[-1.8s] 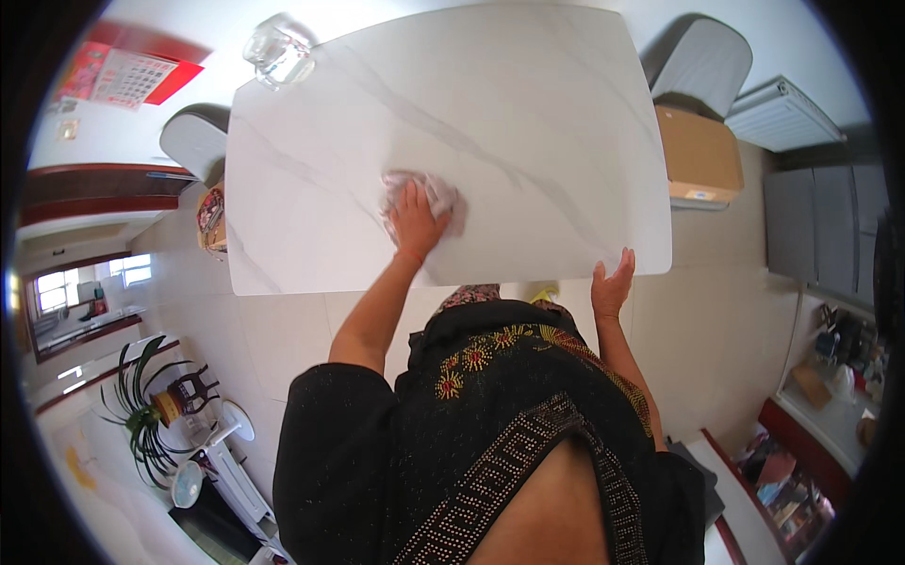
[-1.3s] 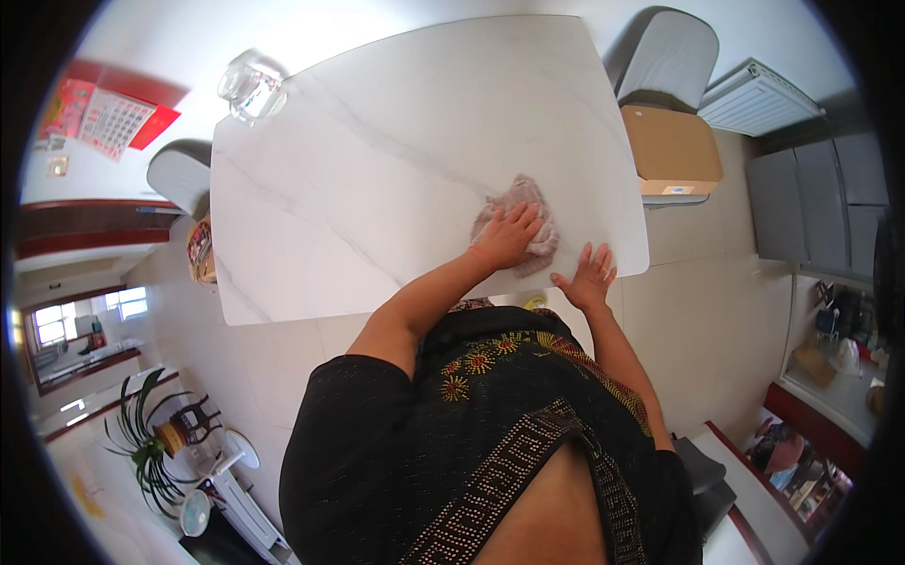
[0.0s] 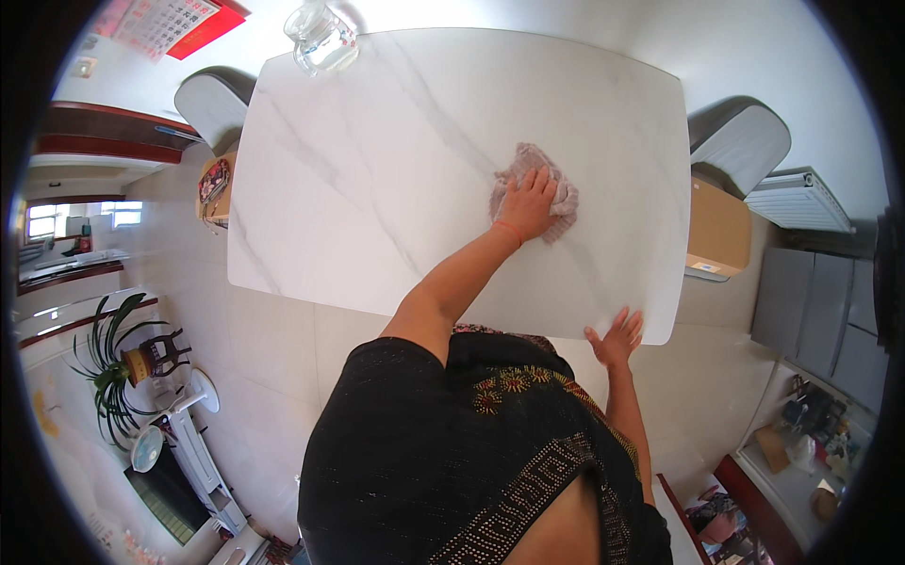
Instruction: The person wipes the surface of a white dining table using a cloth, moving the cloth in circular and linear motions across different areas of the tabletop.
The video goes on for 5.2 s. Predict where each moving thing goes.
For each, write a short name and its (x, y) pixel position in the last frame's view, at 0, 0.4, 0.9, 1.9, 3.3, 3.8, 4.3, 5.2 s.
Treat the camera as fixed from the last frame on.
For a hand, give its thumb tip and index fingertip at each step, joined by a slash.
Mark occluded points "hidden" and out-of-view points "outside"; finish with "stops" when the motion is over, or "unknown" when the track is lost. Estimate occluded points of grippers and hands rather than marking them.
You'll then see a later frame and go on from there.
pink striped cloth: (536, 194) (421, 134) (317, 199) (533, 261) (500, 276) (627, 281) (562, 270) (621, 257)
left hand: (555, 218)/(552, 180) (444, 133)/(417, 118) (324, 178)/(301, 196) (539, 287)/(549, 253) (522, 285)/(492, 251) (632, 305)/(638, 269) (570, 297)/(571, 260) (539, 256)/(508, 257)

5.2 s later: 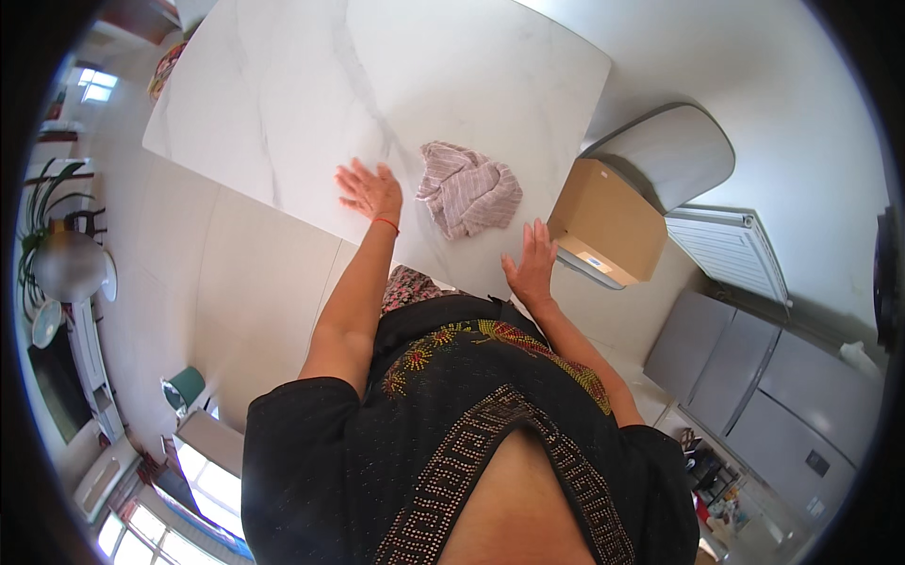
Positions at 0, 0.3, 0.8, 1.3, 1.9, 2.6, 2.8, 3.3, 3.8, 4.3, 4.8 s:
pink striped cloth: (468, 189) (461, 187) (489, 135) (578, 67) (363, 87) (512, 34) (553, 55) (502, 157) (580, 69) (582, 72) (558, 103)
left hand: (382, 167)/(353, 161) (370, 181)/(340, 190) (354, 180)/(326, 199) (358, 185)/(329, 208) (359, 191)/(331, 211) unknown
right hand: (504, 259)/(526, 226) (460, 215)/(459, 179) (471, 145)/(483, 118) (563, 57)/(587, 54) (342, 103)/(335, 84) (495, 28)/(502, 16) (537, 47)/(546, 36) (481, 165)/(480, 139) (566, 59)/(579, 52) (562, 65)/(571, 52) (540, 86)/(548, 77)

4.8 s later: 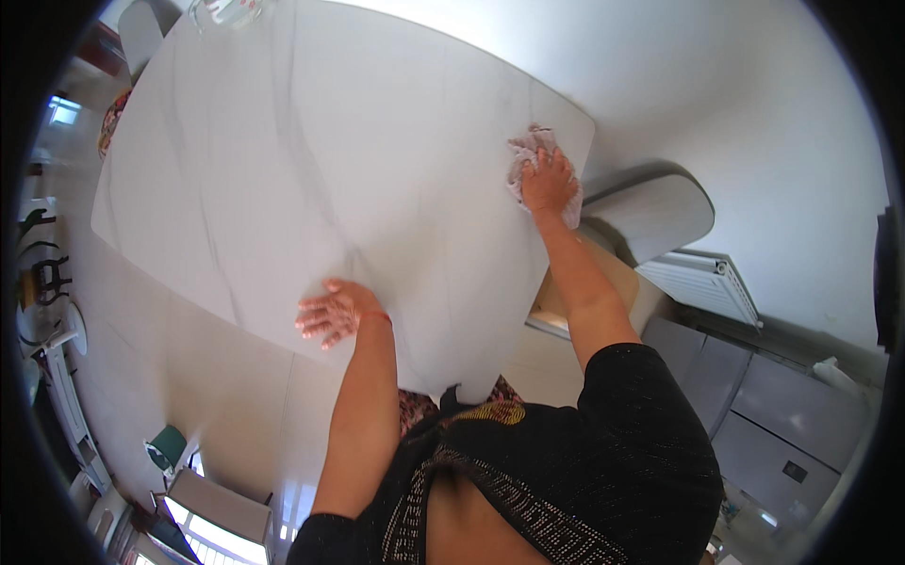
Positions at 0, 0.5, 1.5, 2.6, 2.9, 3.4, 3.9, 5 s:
pink striped cloth: (543, 174) (429, 321) (535, 139) (453, 142) (481, 205) (491, 85) (403, 112) (391, 297)
left hand: (326, 282)/(300, 307) (347, 273)/(307, 289) (437, 350)/(382, 342) unknown
right hand: (525, 160)/(534, 146) (402, 343)/(407, 303) (509, 137)/(538, 114) (427, 154)/(428, 133) (468, 230)/(456, 206) (467, 77)/(479, 62) (384, 131)/(375, 108) (392, 329)/(364, 320)

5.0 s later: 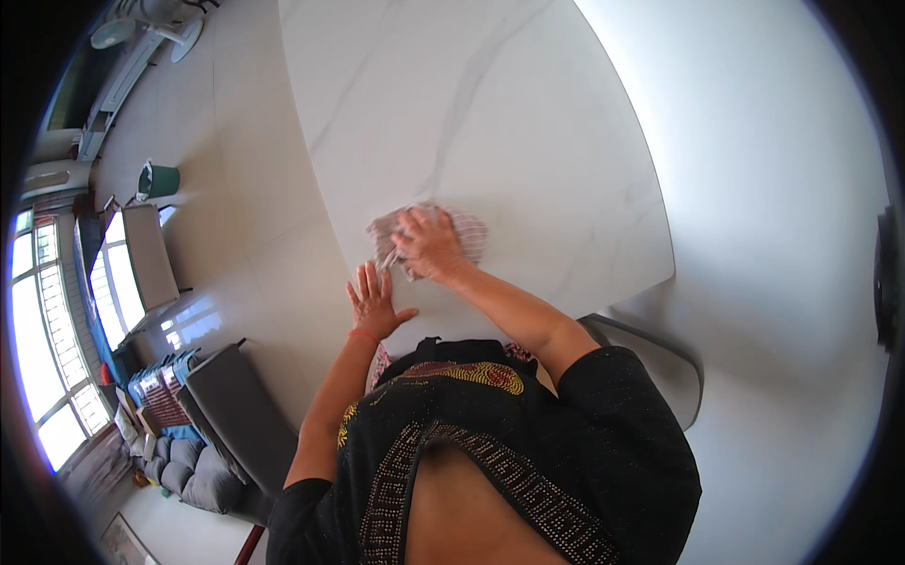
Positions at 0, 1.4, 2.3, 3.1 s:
pink striped cloth: (427, 240) (568, 271) (518, 224) (554, 239)
right hand: (405, 261)/(395, 236) (548, 278)/(553, 257) (484, 240)/(491, 208) (528, 230)/(551, 212)

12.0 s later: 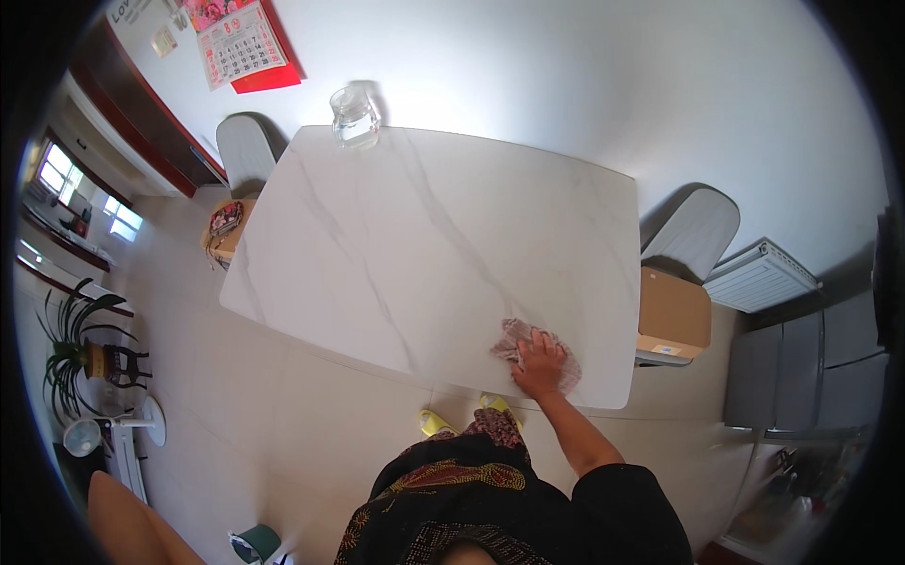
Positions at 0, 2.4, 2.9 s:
pink striped cloth: (537, 356) (594, 331) (545, 293)
right hand: (521, 364)/(528, 341) (583, 314)/(602, 310) (528, 300)/(534, 281)

